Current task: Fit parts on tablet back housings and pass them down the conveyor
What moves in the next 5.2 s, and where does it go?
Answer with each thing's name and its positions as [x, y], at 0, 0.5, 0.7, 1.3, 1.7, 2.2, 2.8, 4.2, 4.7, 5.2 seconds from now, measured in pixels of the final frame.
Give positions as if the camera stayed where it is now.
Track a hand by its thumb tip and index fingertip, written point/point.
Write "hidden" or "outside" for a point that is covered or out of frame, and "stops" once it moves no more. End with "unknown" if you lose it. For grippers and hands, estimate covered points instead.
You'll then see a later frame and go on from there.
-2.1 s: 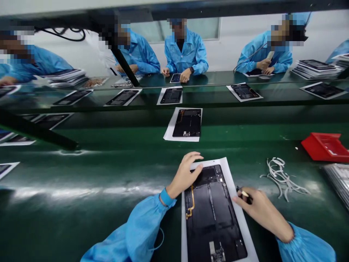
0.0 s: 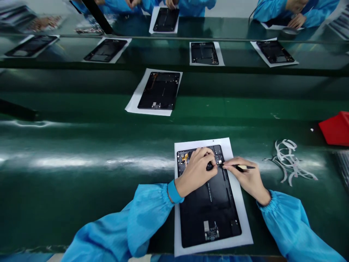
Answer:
black tweezers with cream band: [239, 167] [242, 163] [242, 164] [253, 160] [263, 165] [243, 194] [226, 253] [248, 182] [315, 183] [223, 210]
white backing strip: hidden hidden hidden hidden hidden hidden hidden [229, 193] [292, 173] hidden
left hand: [213, 166]/[215, 167] [215, 164]/[215, 160] [215, 164]/[215, 160] [210, 164]/[212, 160] [208, 176]/[208, 166] [206, 178]/[205, 165] outside/[205, 247] unknown
right hand: [225, 167]/[224, 167] [229, 164]/[229, 165] [229, 164]/[230, 165] [240, 159]/[241, 159] [247, 163]/[248, 161] [235, 195]/[225, 185] [218, 232]/[207, 224] [241, 179]/[238, 183] [305, 178]/[307, 170] [229, 200]/[214, 188]

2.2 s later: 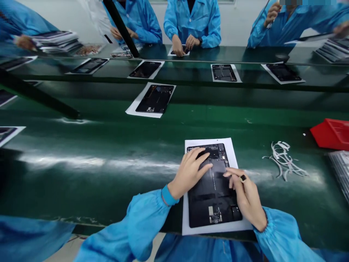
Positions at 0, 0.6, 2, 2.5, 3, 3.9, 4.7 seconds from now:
black tweezers with cream band: [241, 178] [227, 218] [247, 174] [306, 177] [225, 196] [225, 196] [222, 202]
white backing strip: hidden hidden [230, 183] [286, 169] hidden hidden hidden
left hand: [211, 168]/[210, 157] [210, 218]/[211, 207] unknown
right hand: [235, 179]/[226, 171] [221, 204]/[212, 197] [240, 171]/[238, 176] [297, 172]/[299, 166] [230, 190]/[217, 178] [235, 193]/[219, 179] [218, 191]/[213, 181]

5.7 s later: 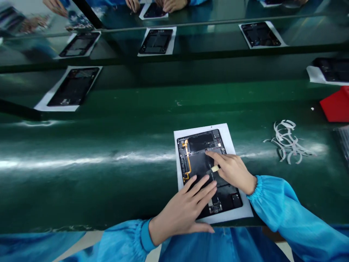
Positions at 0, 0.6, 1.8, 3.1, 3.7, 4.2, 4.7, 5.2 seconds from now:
black tablet back housing: [208, 173] [208, 173] [179, 85] [113, 65] stops
white foam sheet: [210, 174] [210, 174] [182, 87] [112, 67] stops
black tablet back housing: [334, 69] [334, 69] [334, 69] [275, 64] [200, 84] [216, 105] [214, 117] [206, 180]
white foam sheet: [328, 76] [328, 76] [328, 76] [270, 77] [189, 113] [208, 154] [210, 156] [206, 176]
black tweezers with cream band: [215, 169] [219, 167] [224, 153] hidden [221, 133] [249, 125] [250, 127] [243, 178]
left hand: [214, 235]/[219, 188] [209, 230]/[216, 195] [168, 91]/[167, 90] [209, 140]/[213, 131] [176, 109]/[199, 113] [178, 114]/[202, 125] [191, 149]/[196, 148] [184, 177]/[189, 167]
right hand: [223, 163]/[207, 154] [226, 161]/[211, 151] [225, 145]/[223, 138] [248, 84]/[250, 82] [216, 124]/[209, 127] [238, 126]/[236, 123] [235, 131]/[233, 123] [233, 180]/[229, 170]

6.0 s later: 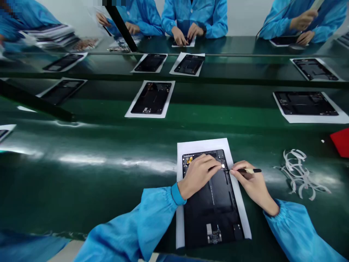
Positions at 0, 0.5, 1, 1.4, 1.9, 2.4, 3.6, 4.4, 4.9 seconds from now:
black tweezers with cream band: [244, 170] [247, 169] [242, 168] [242, 167] [244, 168] [252, 166] [218, 256] [228, 252] [252, 206]
white backing strip: hidden hidden hidden hidden hidden hidden [212, 216] [221, 209] [233, 210]
left hand: [220, 167]/[221, 167] [217, 169]/[218, 171] [216, 170]/[218, 172] [217, 169]/[218, 171] [218, 168]/[217, 169] [220, 172]/[216, 167] [212, 234]/[209, 232] [220, 227]/[226, 227] outside/[197, 254]
right hand: [232, 171]/[234, 172] [233, 167]/[235, 169] [228, 168]/[230, 169] [229, 168]/[230, 169] [232, 168]/[234, 168] [238, 166]/[241, 167] [223, 236]/[210, 219] [245, 234]/[225, 217] [251, 203]/[244, 197]

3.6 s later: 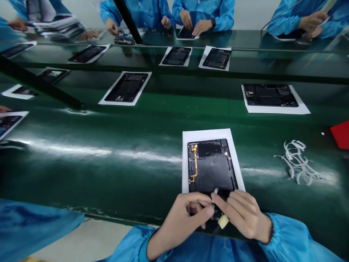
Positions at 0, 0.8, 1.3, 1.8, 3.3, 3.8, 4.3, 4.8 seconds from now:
black tablet back housing: [212, 182] [212, 182] [212, 182] [212, 182] [212, 182] [212, 182] [212, 182] [217, 176]
black tweezers with cream band: [221, 223] [230, 224] [252, 190] [312, 181] [231, 181] [225, 189] [233, 173] [236, 191]
white backing strip: [215, 193] [223, 190] [234, 193] [300, 174] hidden hidden hidden hidden
left hand: [216, 207]/[213, 208] [223, 203]/[228, 205] [195, 242]/[201, 226] unknown
right hand: [226, 209]/[214, 195] [245, 210]/[227, 196] [251, 187]/[245, 181] [310, 181]/[305, 170] [236, 175]/[226, 168] [230, 179]/[214, 172] [229, 162]/[222, 157] [230, 178]/[220, 168]

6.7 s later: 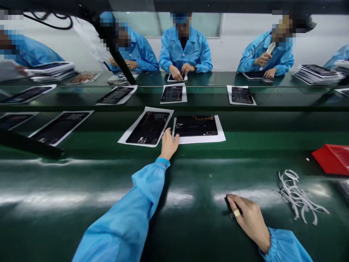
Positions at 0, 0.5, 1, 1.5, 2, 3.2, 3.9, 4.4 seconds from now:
black tablet back housing: [196, 126] [197, 128] [214, 204] [207, 226] [222, 249] [218, 234] stops
white foam sheet: [198, 130] [200, 131] [219, 212] [210, 235] [225, 248] [221, 233] stops
black tweezers with cream band: [235, 213] [235, 207] [241, 205] [246, 202] [277, 202] [256, 209] [252, 197] [246, 199]
left hand: [175, 135]/[170, 129] [181, 133]/[181, 132] [223, 246]/[210, 205] [167, 215]/[186, 215] [191, 238]/[196, 232] [224, 202]/[225, 204] [222, 200]/[225, 202] [222, 200]/[224, 202]

